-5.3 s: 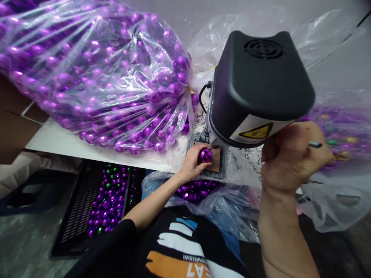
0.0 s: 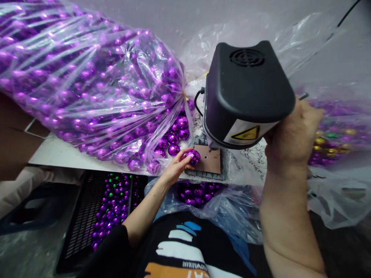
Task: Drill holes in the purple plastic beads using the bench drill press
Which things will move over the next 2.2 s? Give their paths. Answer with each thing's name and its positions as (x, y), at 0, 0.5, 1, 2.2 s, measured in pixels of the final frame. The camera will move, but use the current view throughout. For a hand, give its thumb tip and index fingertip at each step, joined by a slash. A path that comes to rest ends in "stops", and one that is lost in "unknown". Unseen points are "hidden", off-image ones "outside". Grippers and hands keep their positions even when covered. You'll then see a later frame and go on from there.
shiny purple bead: (194, 158) (203, 154) (208, 156) (210, 156)
drill press feed lever: (302, 97) (302, 97) (302, 97) (265, 171)
left hand: (192, 156)/(193, 149) (205, 160)/(202, 147) (213, 162)/(208, 148) (214, 160)/(210, 151)
right hand: (281, 90)/(268, 112) (281, 89)/(265, 109) (283, 89)/(269, 114) (253, 154)/(244, 164)

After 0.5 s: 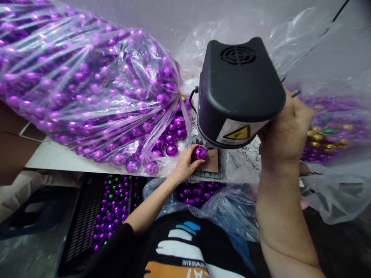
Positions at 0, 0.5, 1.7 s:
drill press feed lever: (294, 94) (294, 95) (260, 170)
left hand: (203, 159)/(199, 147) (211, 161)/(206, 148) (212, 159)/(208, 151)
right hand: (274, 87)/(258, 108) (275, 87)/(263, 112) (248, 153)/(240, 163)

